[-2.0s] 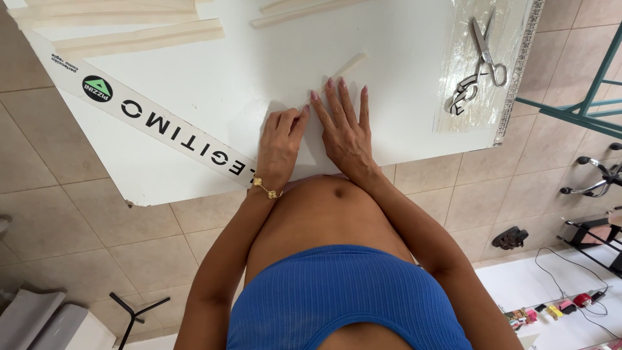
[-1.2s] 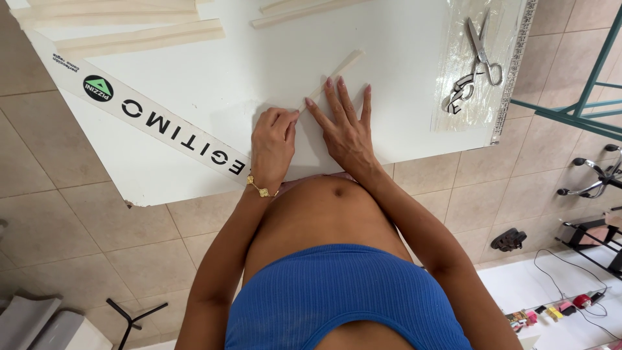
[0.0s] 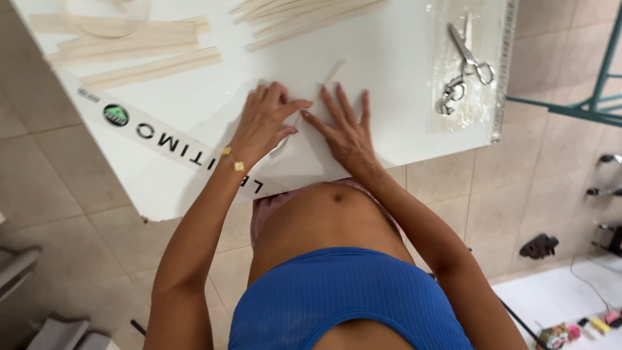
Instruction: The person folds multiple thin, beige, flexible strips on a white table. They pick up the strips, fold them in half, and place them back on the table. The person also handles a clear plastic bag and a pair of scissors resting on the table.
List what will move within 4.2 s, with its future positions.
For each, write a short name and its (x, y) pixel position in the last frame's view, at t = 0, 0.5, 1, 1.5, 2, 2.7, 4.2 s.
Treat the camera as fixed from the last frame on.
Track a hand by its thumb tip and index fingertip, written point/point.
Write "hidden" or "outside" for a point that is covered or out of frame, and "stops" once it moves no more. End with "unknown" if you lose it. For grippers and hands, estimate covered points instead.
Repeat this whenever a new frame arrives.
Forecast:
left hand: (293, 131)/(307, 105) (294, 130)/(312, 104) (293, 133)/(312, 102) (292, 131)/(311, 103) (299, 129)/(293, 103) (288, 133)/(292, 128) (282, 141)/(283, 140)
right hand: (323, 126)/(303, 113) (299, 123)/(314, 123) (307, 115)/(321, 122) (310, 109)/(324, 119) (310, 133)/(297, 118) (311, 134)/(293, 117) (313, 133)/(290, 123)

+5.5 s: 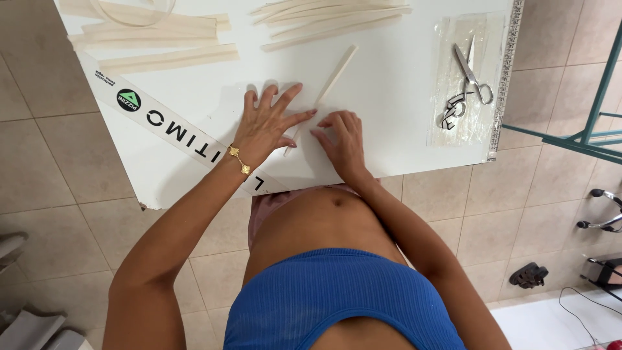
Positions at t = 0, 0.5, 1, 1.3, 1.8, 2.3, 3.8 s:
thin beige strip: (320, 101) (319, 99) (319, 99) (318, 96) (330, 96) (328, 98) (331, 93)
left hand: (293, 145)/(313, 114) (291, 145)/(309, 113) (290, 143)/(309, 111) (290, 141)/(312, 110) (287, 137)/(281, 139) (286, 138)/(282, 143) (293, 142)/(313, 117)
right hand: (313, 130)/(321, 126) (309, 119)/(318, 124) (298, 138)/(307, 143) (302, 146)/(295, 139) (310, 142)/(292, 127) (313, 143)/(287, 130) (308, 136)/(306, 129)

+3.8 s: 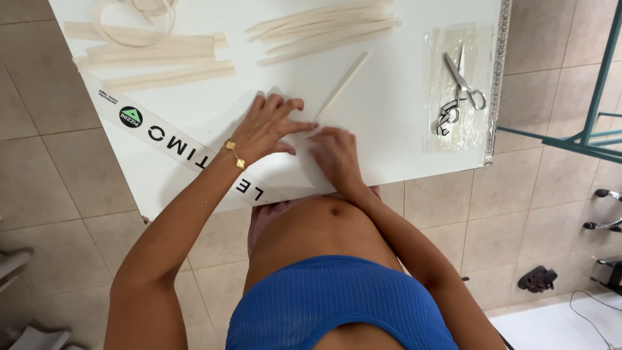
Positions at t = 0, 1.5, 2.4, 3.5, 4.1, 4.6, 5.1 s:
thin beige strip: (328, 104) (334, 91) (300, 130) (298, 141) (306, 101) (317, 54) (317, 54)
left hand: (293, 153)/(311, 128) (293, 124)/(311, 106) (298, 142)/(298, 123) (271, 133)/(273, 130) (236, 99)/(237, 98) (211, 64)/(191, 26) (218, 57)/(219, 50)
right hand: (307, 146)/(305, 139) (312, 141)/(315, 140) (300, 143)/(303, 130) (314, 160)/(317, 157) (368, 102)/(363, 97) (359, 89)/(377, 60) (346, 99)/(346, 78)

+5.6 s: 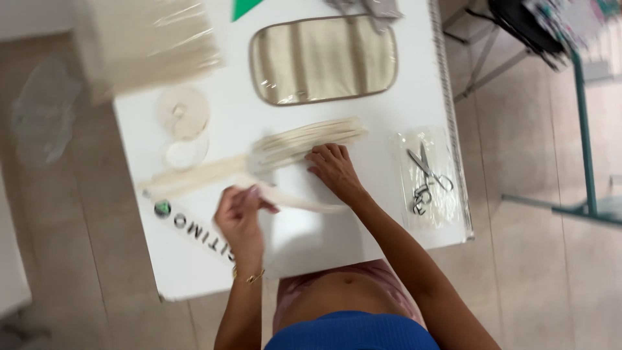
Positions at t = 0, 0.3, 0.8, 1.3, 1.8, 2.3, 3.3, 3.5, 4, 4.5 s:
thin beige strip: (309, 156) (308, 173) (354, 191) (369, 215) (412, 215) (416, 229) (393, 228) (387, 225) (390, 240) (383, 244)
wide beige strip: (287, 199) (305, 208) (359, 217) (366, 226) (390, 231) (396, 234) (375, 222) (374, 221) (380, 233) (381, 233)
left hand: (253, 192)/(253, 194) (295, 220)/(295, 214) (361, 237)/(363, 230) (367, 245)/(371, 245) (395, 249)/(394, 242) (405, 251)/(404, 247) (395, 242)/(390, 239) (380, 234)/(374, 232) (388, 240)/(377, 241) (396, 241)/(387, 239)
right hand: (309, 167)/(310, 160) (316, 171)/(319, 173) (383, 217)/(381, 209) (403, 251)/(400, 249) (414, 221)/(403, 211) (423, 228)/(400, 227) (397, 227)/(379, 222) (394, 234)/(380, 231) (392, 239)/(389, 234) (387, 238)/(386, 236)

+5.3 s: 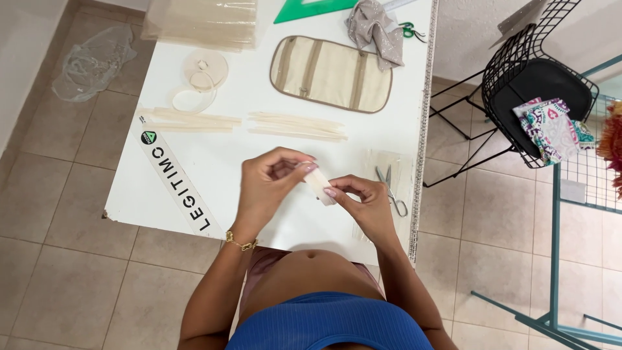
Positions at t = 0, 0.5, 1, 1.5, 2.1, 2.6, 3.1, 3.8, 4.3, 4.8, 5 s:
thin beige strip: (324, 185) (297, 203) (303, 213) (302, 213) (303, 213) (295, 216) (260, 218) (245, 216) (244, 208) (242, 210) (241, 199)
wide beige strip: (319, 185) (293, 206) (300, 218) (299, 217) (300, 218) (291, 220) (254, 222) (236, 217) (241, 209) (239, 210) (239, 199)
metal scissors with ribbon on handle: (389, 192) (389, 192) (388, 190) (392, 135) (393, 141) stops
clear plastic bag: (387, 196) (387, 196) (387, 196) (387, 196) (377, 187) (349, 136) (318, 153) (219, 156) stops
left hand: (315, 167)/(313, 158) (263, 189)/(260, 187) (263, 196)/(261, 195) (262, 197)/(260, 195) (262, 198)/(261, 195) (256, 199)/(256, 199) (230, 194)/(229, 194) (219, 198)/(219, 196) (226, 184)/(226, 182) (226, 182)/(226, 180) (222, 173)/(226, 172)
right hand: (327, 193)/(325, 188) (313, 213)/(312, 210) (381, 200)/(399, 194) (394, 141)/(389, 129) (381, 168)/(389, 155) (409, 151)/(406, 137) (401, 172)/(398, 160) (303, 185)/(301, 175) (235, 187)/(236, 190) (231, 192)/(235, 195) (236, 189)/(241, 191)

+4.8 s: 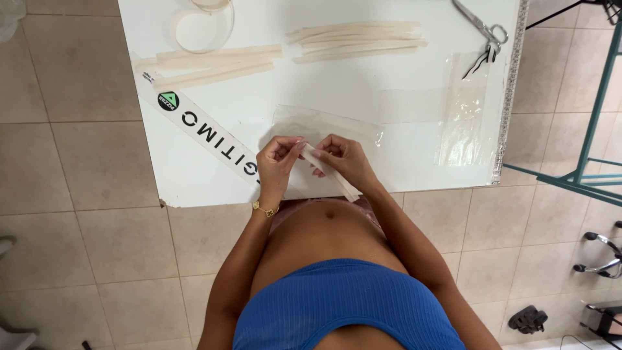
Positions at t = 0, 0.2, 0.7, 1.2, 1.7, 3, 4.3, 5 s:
thin beige strip: (332, 171) (328, 159) (345, 138) (346, 137) (368, 98) (310, 158) (289, 165) (288, 165)
wide beige strip: (328, 172) (326, 160) (347, 144) (348, 143) (366, 106) (309, 166) (284, 165) (283, 166)
clear plastic bag: (327, 136) (327, 136) (319, 135) (319, 134) (285, 142) (288, 130) stops
left hand: (304, 142)/(301, 139) (299, 134)/(301, 130) (298, 117)/(280, 96) (290, 107)/(290, 107) (290, 93)/(298, 93) (275, 165)/(277, 162) stops
right hand: (314, 153)/(315, 153) (317, 148)/(320, 146) (332, 123)/(336, 126) (333, 126)/(336, 127) (336, 108)/(337, 107) (288, 168)/(288, 165) (283, 160)/(285, 159) (287, 165)/(289, 163)

